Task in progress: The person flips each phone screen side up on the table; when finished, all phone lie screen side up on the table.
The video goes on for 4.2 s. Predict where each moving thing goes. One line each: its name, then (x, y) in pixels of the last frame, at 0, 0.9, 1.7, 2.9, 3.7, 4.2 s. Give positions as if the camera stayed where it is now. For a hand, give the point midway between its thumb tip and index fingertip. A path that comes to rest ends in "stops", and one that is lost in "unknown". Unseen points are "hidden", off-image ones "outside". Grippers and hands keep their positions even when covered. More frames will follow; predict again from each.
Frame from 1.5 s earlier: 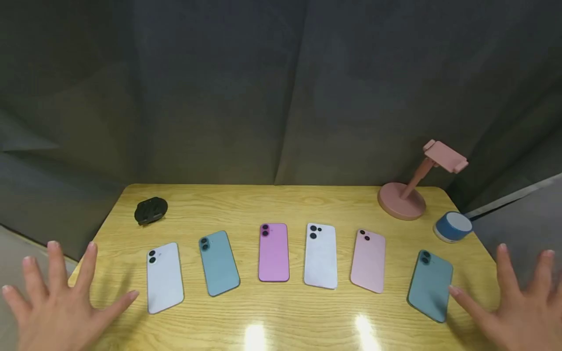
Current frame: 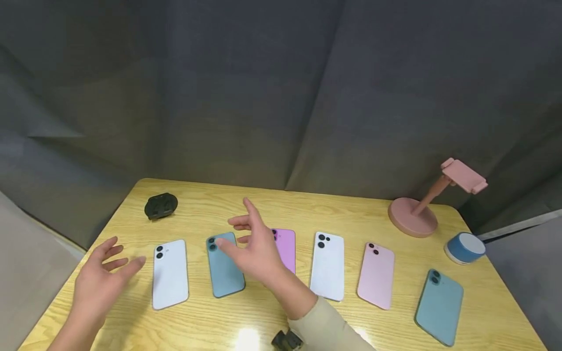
left hand: (142, 245) (158, 263) (162, 269) (163, 271) (162, 264) (165, 263)
right hand: (242, 216) (200, 251) (196, 258) (187, 268) (186, 261) (177, 259)

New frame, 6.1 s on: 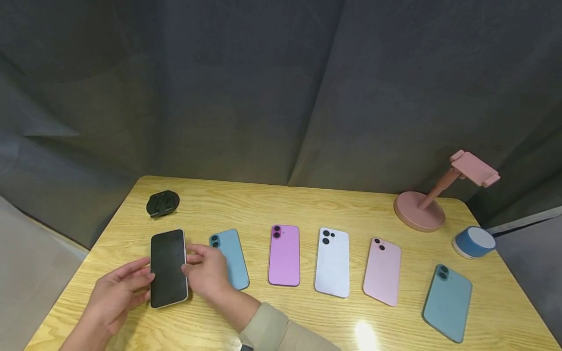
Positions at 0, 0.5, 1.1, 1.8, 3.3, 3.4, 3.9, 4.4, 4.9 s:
left hand: (167, 265) (168, 274) (164, 273) (163, 272) (220, 257) (222, 257) (223, 256) (222, 255) (218, 258)
right hand: (195, 253) (195, 261) (197, 262) (196, 263) (249, 243) stops

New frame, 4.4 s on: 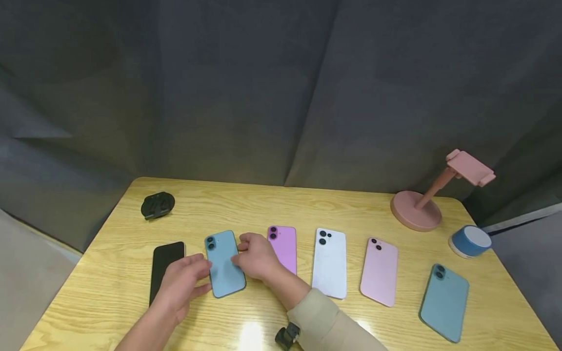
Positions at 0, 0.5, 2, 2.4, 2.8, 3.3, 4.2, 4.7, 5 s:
left hand: (217, 257) (214, 260) (219, 250) (227, 250) (230, 250) (221, 251) (219, 255) stops
right hand: (247, 246) (248, 246) (234, 245) (233, 238) (231, 235) (240, 240) (247, 251) stops

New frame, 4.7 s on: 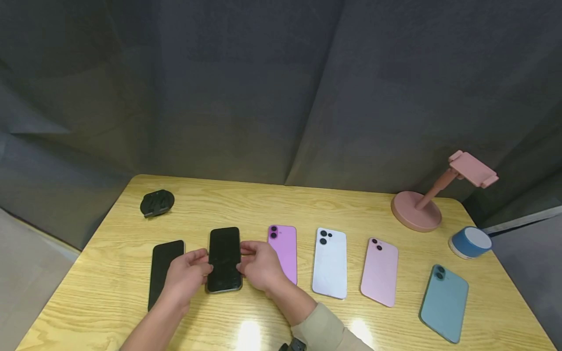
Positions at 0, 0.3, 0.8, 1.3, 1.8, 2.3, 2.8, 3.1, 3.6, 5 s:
left hand: (220, 255) (217, 257) (215, 260) (214, 257) (241, 243) (267, 243) (274, 244) (273, 247) (274, 247) (276, 238)
right hand: (248, 253) (250, 253) (251, 253) (251, 254) (274, 249) (304, 244) (305, 248) (304, 247) (301, 248) (299, 243)

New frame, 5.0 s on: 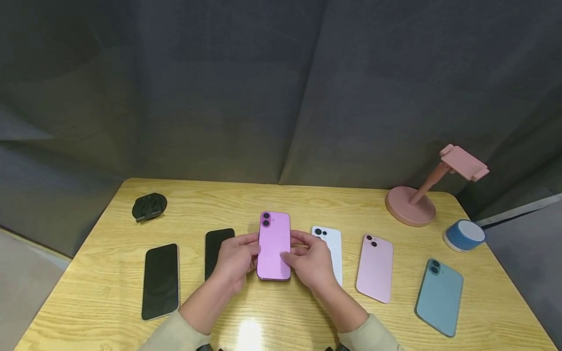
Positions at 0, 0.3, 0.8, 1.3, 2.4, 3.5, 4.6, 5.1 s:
magenta phone: (274, 246) (278, 246) (280, 245) (281, 242) (286, 245) (280, 251) (276, 254) (276, 254)
left hand: (270, 238) (276, 236) (281, 235) (284, 236) (281, 238) (275, 245) (276, 251) (282, 244)
right hand: (293, 243) (291, 243) (291, 239) (292, 233) (309, 233) (301, 244) (301, 248) (314, 248)

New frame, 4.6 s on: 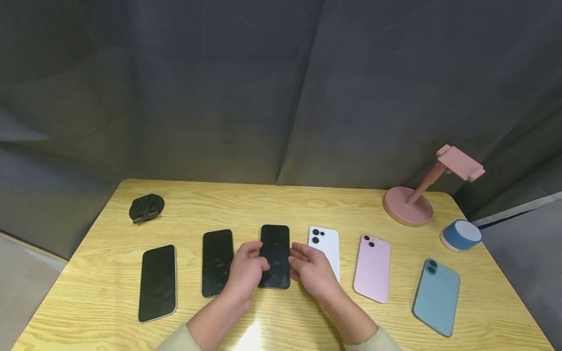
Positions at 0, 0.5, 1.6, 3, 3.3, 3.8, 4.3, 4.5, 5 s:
left hand: (273, 251) (280, 244) (319, 250) (322, 254) (325, 250) (333, 250) (333, 252) (332, 252) (318, 248)
right hand: (299, 249) (311, 248) (349, 250) (344, 256) (341, 253) (339, 247) (342, 244) (343, 244) (348, 251)

